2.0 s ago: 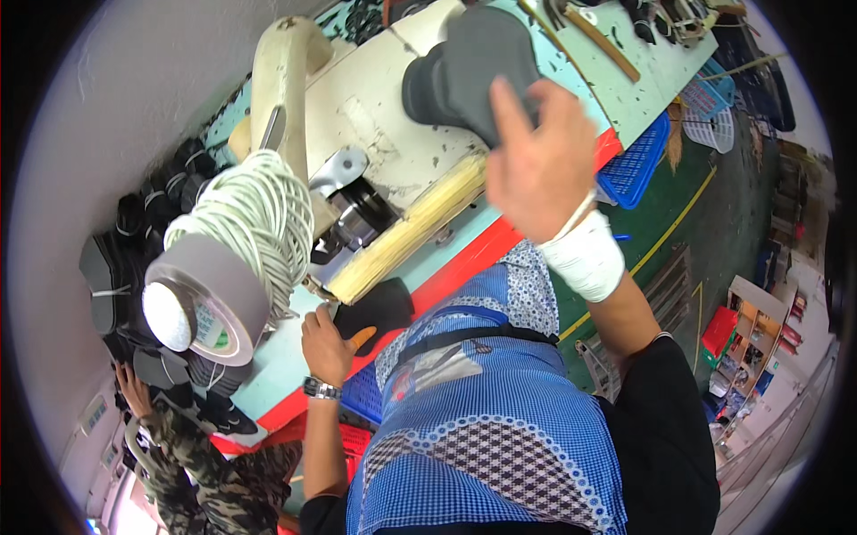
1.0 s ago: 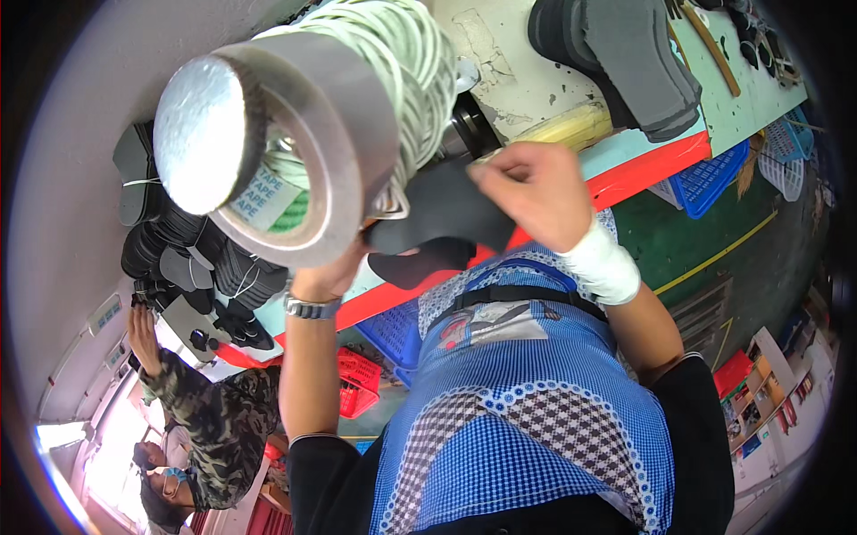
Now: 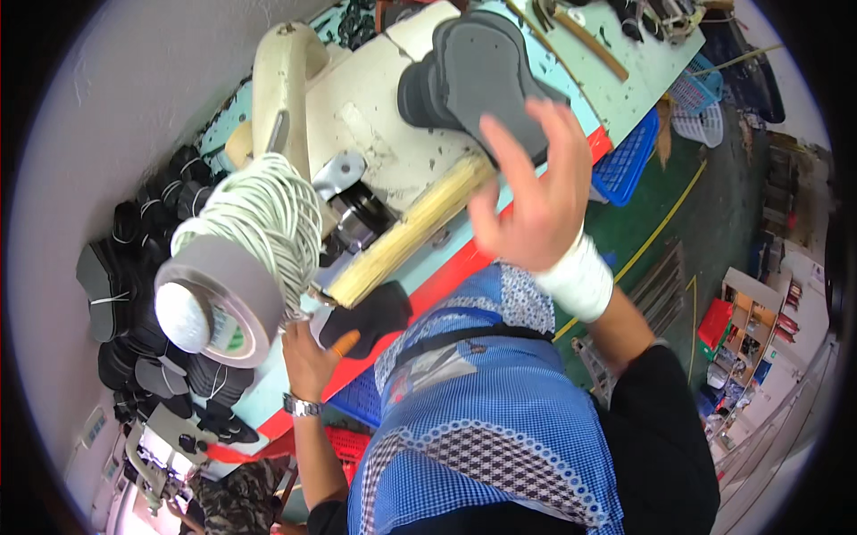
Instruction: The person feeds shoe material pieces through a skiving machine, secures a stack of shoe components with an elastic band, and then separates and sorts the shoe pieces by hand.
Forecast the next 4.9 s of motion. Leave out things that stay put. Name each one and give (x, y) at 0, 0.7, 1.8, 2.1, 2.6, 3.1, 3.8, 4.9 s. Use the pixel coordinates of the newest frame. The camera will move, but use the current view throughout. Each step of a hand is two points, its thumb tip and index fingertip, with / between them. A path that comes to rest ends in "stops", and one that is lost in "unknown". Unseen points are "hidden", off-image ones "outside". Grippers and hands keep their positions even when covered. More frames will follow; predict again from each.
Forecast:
black and gray shoe piece: (364, 318) hidden (396, 291) (376, 248) (482, 91) (500, 96) (500, 96) hidden
black and gray shoe piece: hidden hidden hidden (373, 321) (373, 321) (370, 326) (370, 282) (499, 99)
left hand: (351, 338)/(311, 315) (353, 337)/(341, 317) (333, 278)/(347, 268) (333, 265)/(318, 252) (363, 340)/(321, 319) (360, 361)/(355, 351) (312, 281)/(328, 274) (360, 331)/(326, 323)
right hand: (510, 170)/(495, 117) (224, 345)/(236, 304) (444, 206)/(427, 241) (406, 260)/(409, 258) (480, 160)/(492, 104) (418, 313)/(419, 257) (393, 249)/(403, 247) (443, 273)/(448, 253)

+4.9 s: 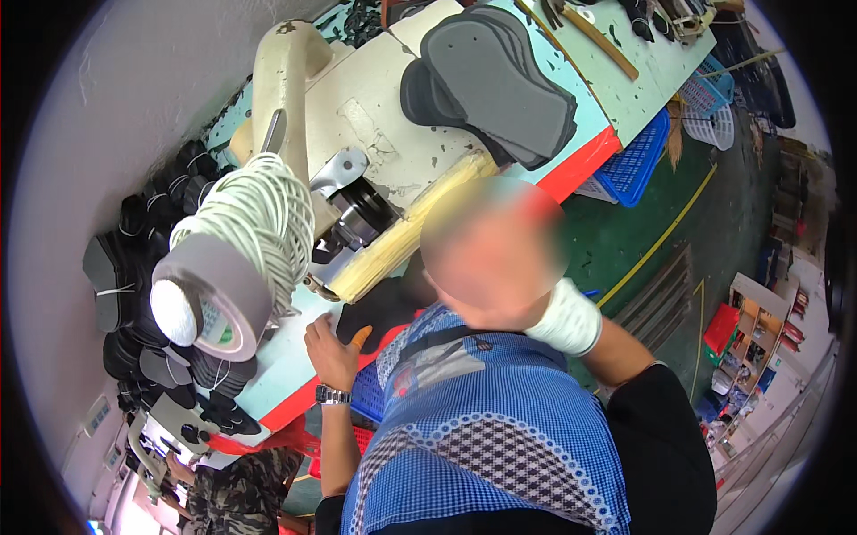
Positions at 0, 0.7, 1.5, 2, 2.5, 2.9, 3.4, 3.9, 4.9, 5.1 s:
black and gray shoe piece: (375, 314) (360, 283) (409, 172) (503, 105) stops
black and gray shoe piece: hidden (366, 321) (366, 321) (366, 321) (366, 321) (366, 321) (366, 321) (390, 348) (351, 275) (345, 285)
left hand: (362, 328)/(328, 319) (295, 276)/(315, 271) (317, 270)/(317, 266) (357, 335)/(321, 313) (375, 298)/(350, 294) (396, 293)/(368, 284) (348, 308)/(325, 309) (359, 357)/(355, 345) (318, 259)/(303, 246) (307, 265)/(300, 251)
right hand: (441, 271)/(445, 250) (392, 272)/(399, 280) (415, 227)/(420, 214) (446, 260)/(441, 246) (304, 178)/(303, 161) (303, 192)/(281, 160) (358, 141)/(340, 130) (401, 335)/(396, 314) (395, 264)/(396, 279) (388, 258)/(397, 267)

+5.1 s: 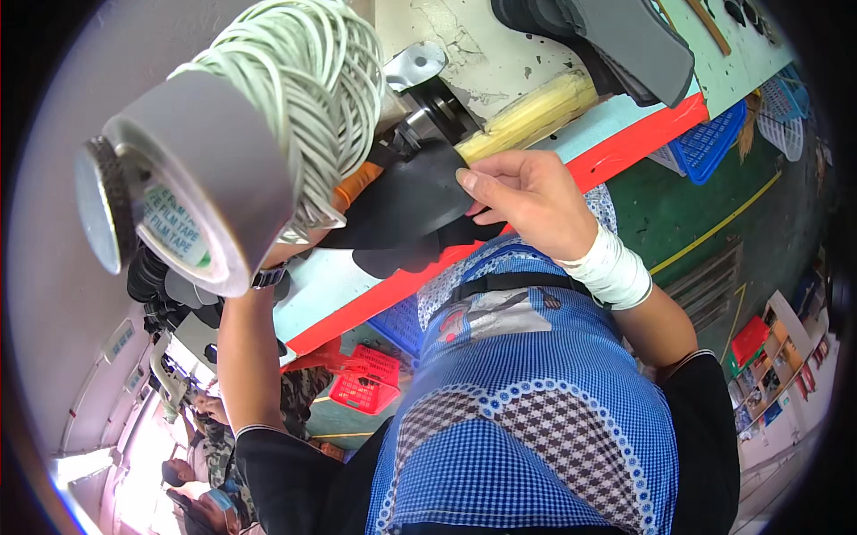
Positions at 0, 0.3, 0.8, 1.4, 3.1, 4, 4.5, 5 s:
black and gray shoe piece: (402, 201) (396, 208) (396, 217) outside (612, 27) hidden hidden hidden
black and gray shoe piece: (395, 259) (395, 259) (395, 259) (395, 259) (457, 125) (616, 31) stops
black and gray shoe piece: hidden hidden hidden hidden (435, 255) (461, 261) (449, 188) (447, 149)
left hand: (361, 173)/(353, 158) (368, 178)/(352, 176) (342, 182)/(332, 183) (375, 255)/(343, 219) (393, 165)/(366, 168) (431, 278)/(431, 263) (376, 180)/(398, 176) (372, 173)/(361, 164)
right hand: (464, 173)/(470, 188) (458, 185)/(455, 212) (439, 188)/(444, 212) (663, 107)/(687, 74) (483, 171)/(490, 170) (489, 254)/(482, 233) (487, 143)/(480, 158) (489, 164)/(501, 184)

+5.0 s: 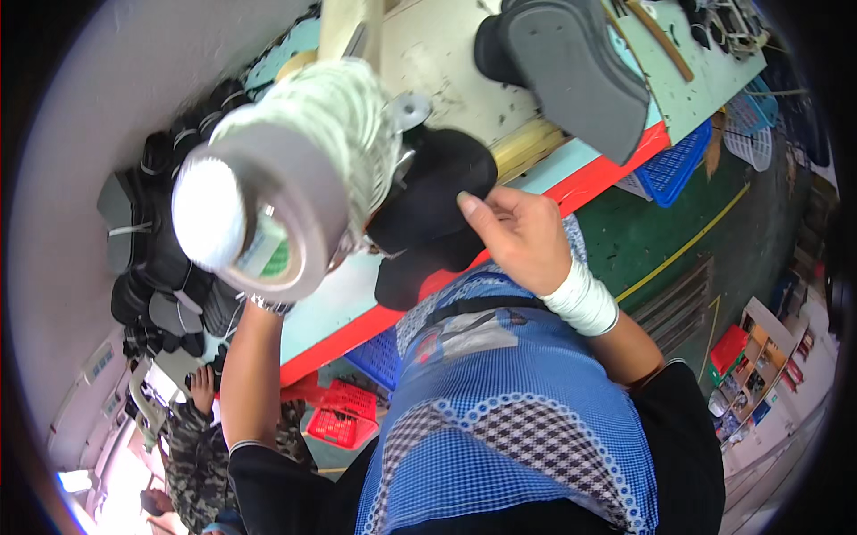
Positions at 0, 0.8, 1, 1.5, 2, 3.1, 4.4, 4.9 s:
black and gray shoe piece: (431, 187) (580, 51) (593, 47) (609, 63) (609, 63) hidden hidden hidden
black and gray shoe piece: (412, 277) (402, 271) (377, 283) (438, 319) (408, 237) (630, 87) (617, 86) (617, 86)
black and gray shoe piece: hidden (484, 235) (484, 235) (484, 235) (484, 235) (484, 235) (398, 236) (403, 228)
left hand: (361, 207)/(349, 198) (386, 293)/(365, 273) (355, 294)/(340, 276) (400, 320)/(397, 267) (360, 236)/(375, 234) (457, 281)/(449, 269) (356, 228)/(372, 229) (382, 191)/(381, 185)
right hand: (469, 201)/(478, 219) (569, 113)/(618, 81) (580, 97)/(629, 77) (461, 318)/(450, 271) (454, 206)/(455, 204) (623, 119)/(637, 104) (435, 211)/(448, 210) (472, 181)/(461, 213)

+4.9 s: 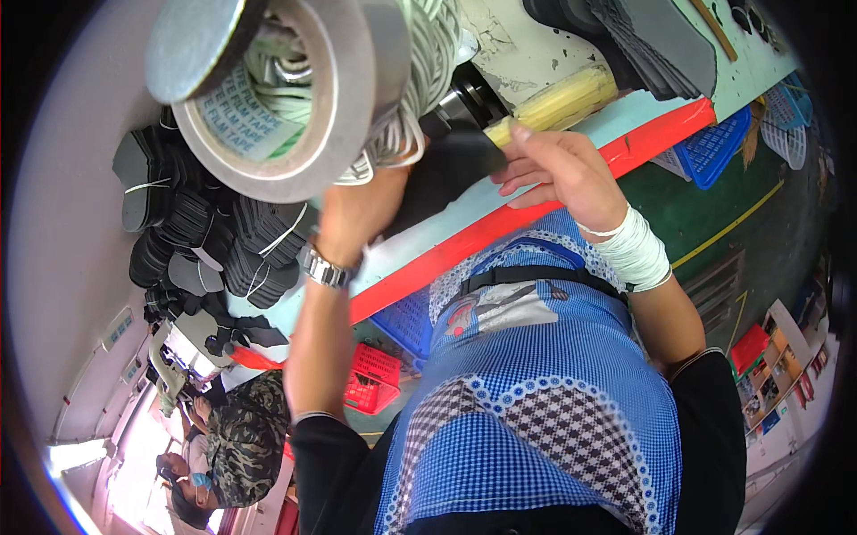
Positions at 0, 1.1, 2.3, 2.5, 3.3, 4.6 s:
stack of dark shoe pieces: (629, 43) outside (638, 111) (665, 116) (637, 133) (654, 174)
black and gray shoe piece: (439, 181) outside hidden hidden hidden hidden
left hand: (416, 141)/(414, 136) (560, 64)/(565, 66) (735, 141)/(653, 72) (775, 190)/(631, 41) (726, 167)/(671, 93) (643, 369)/(644, 368)
right hand: (517, 127)/(504, 165) (600, 43)/outside (734, 195)/(696, 76) (756, 166)/(691, 94) (726, 194)/(683, 85) (655, 278)/(673, 212)

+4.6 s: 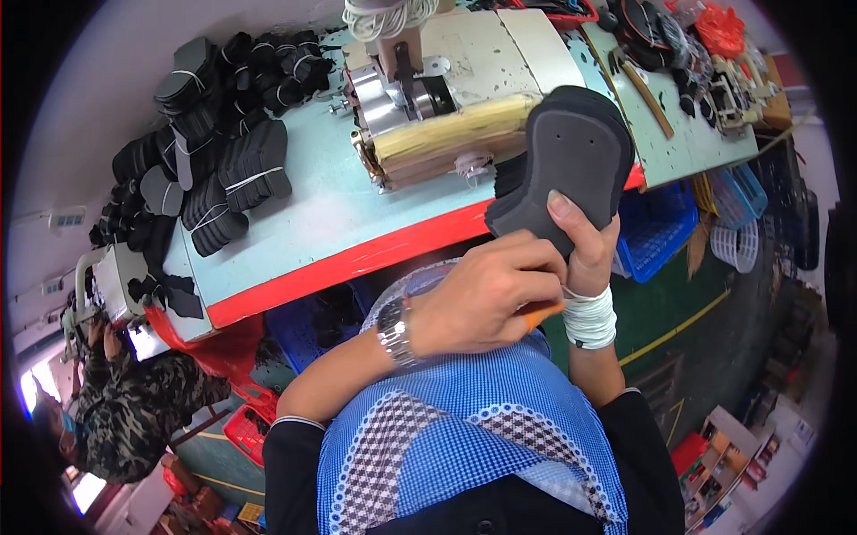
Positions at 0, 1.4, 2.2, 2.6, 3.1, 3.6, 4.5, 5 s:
stack of dark shoe pieces: (562, 167) (467, 217) (447, 311) (396, 219) (397, 273) (309, 320) stops
tied bundle of gray shoe pieces: (254, 167) (254, 167) (254, 167) (254, 167) (254, 167) (254, 167) (297, 141) (310, 310)
left hand: (558, 313)/(558, 302) (447, 273)/(395, 196) (360, 380)/(332, 264) (281, 327)/(242, 309) (285, 336)/(300, 323) (302, 355)/(317, 354) (318, 289)/(325, 289) (296, 327)/(314, 302)
right hand: (551, 194)/(567, 160) (477, 279)/(455, 190) (269, 273)/(280, 262) (268, 255)/(284, 245) (277, 327)/(273, 315) (253, 207)/(245, 179) (266, 149)/(301, 87) (332, 324)/(314, 306)

